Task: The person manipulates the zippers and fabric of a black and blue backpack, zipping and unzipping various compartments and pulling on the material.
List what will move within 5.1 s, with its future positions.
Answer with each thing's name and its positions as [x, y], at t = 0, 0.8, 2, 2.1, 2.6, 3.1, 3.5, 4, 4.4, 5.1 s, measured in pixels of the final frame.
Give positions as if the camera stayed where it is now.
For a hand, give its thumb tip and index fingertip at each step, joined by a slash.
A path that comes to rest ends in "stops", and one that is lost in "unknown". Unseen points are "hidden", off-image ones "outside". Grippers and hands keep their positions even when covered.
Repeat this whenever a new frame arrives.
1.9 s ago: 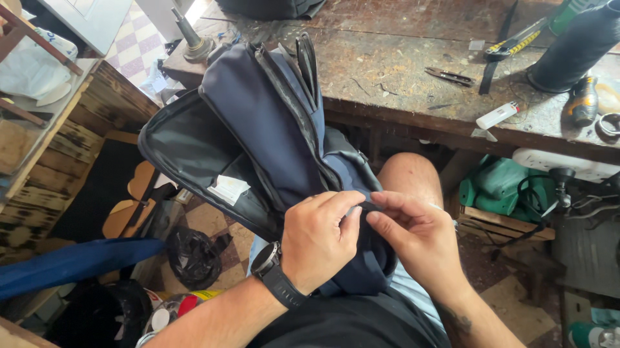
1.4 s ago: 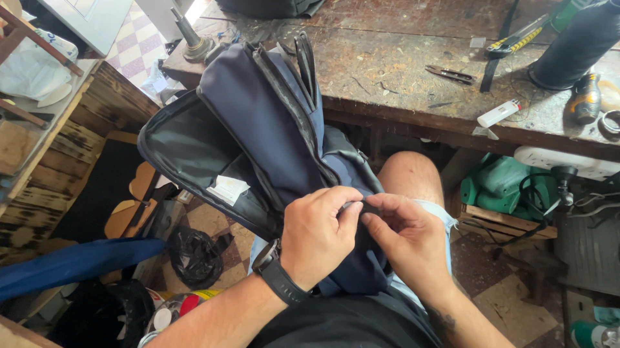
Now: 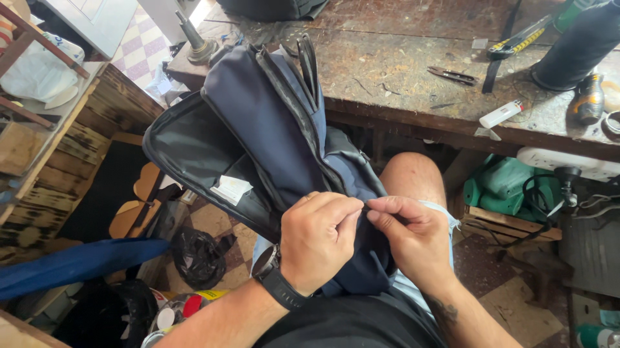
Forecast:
left hand: [354, 206]/[361, 209] [350, 195]/[352, 201] [350, 204]/[350, 212] [350, 203]/[352, 211] [350, 198]/[353, 212] [350, 211]/[348, 216] [349, 207]/[348, 212] [350, 213]/[357, 202] [345, 210]/[354, 211] [353, 204]/[362, 197]
right hand: [370, 213]/[371, 203] [379, 211]/[380, 199] [374, 207]/[376, 201] [376, 207]/[376, 202] [374, 206]/[373, 206] [371, 211]/[370, 213] [370, 210]/[368, 217] [371, 229]/[377, 216] [388, 224]/[386, 210] [369, 211]/[367, 215]

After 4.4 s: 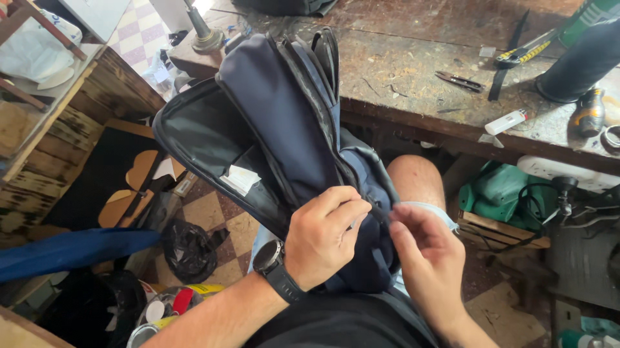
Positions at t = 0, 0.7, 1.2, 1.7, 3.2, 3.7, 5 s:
navy blue and black backpack: [294, 155] [296, 153] [295, 155] [294, 155] [294, 155] [308, 153] [312, 156]
left hand: [356, 208]/[367, 209] [364, 203]/[374, 196] [360, 205]/[373, 199] [360, 205]/[368, 201] [359, 203]/[362, 202] [364, 198]/[363, 204] [367, 203]/[350, 206]
right hand: [396, 224]/[394, 210] [377, 210]/[375, 214] [375, 212]/[375, 211] [377, 213]/[375, 214] [377, 212]/[377, 215] [398, 213]/[397, 224] [397, 210]/[395, 223]

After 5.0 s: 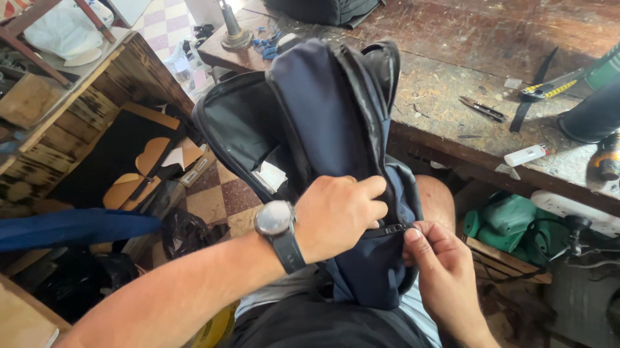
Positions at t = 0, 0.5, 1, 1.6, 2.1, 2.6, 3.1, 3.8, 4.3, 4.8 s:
navy blue and black backpack: [331, 166] [336, 166] [317, 170] stops
left hand: [381, 219]/[364, 221] [391, 205]/[376, 217] [368, 209]/[353, 211] [369, 210]/[353, 215] [370, 210]/[344, 217] [369, 209]/[347, 217] [373, 208]/[348, 219] [368, 208]/[376, 207] [385, 219]/[389, 212] [390, 214]/[380, 219]
right hand: [410, 230]/[405, 243] [423, 228]/[416, 238] [398, 234]/[394, 245] [394, 232]/[393, 235] [369, 251]/[400, 217] [406, 229]/[405, 215] [401, 224]/[401, 228] [404, 228]/[390, 216] [395, 211]/[403, 193] [412, 222]/[405, 235]

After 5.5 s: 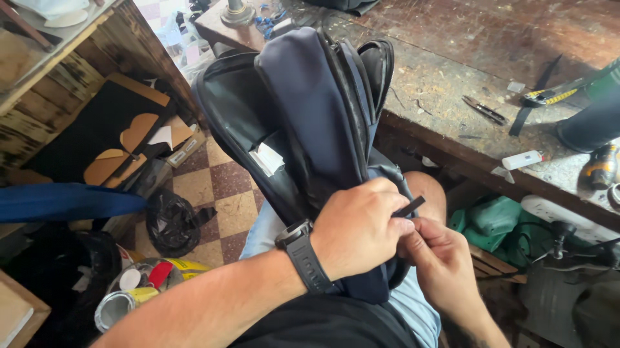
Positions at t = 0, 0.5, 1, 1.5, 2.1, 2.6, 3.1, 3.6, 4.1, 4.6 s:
navy blue and black backpack: [325, 158] [332, 158] [346, 169] [314, 164] [299, 156] [293, 157] [360, 87] [426, 173] [444, 163] [422, 152]
left hand: [409, 221]/[400, 215] [402, 204]/[405, 202] [369, 115]/[364, 109] [347, 109]/[336, 120] [285, 32]/[246, 53] [295, 6]/[289, 19] outside [483, 32]/outside [483, 7]/[484, 7] [418, 3]/outside
right hand: [403, 225]/[401, 251] [406, 225]/[398, 236] [409, 231]/[398, 241] [342, 184]/[366, 159] [346, 200]/[355, 189] [304, 210]/[318, 200] unknown

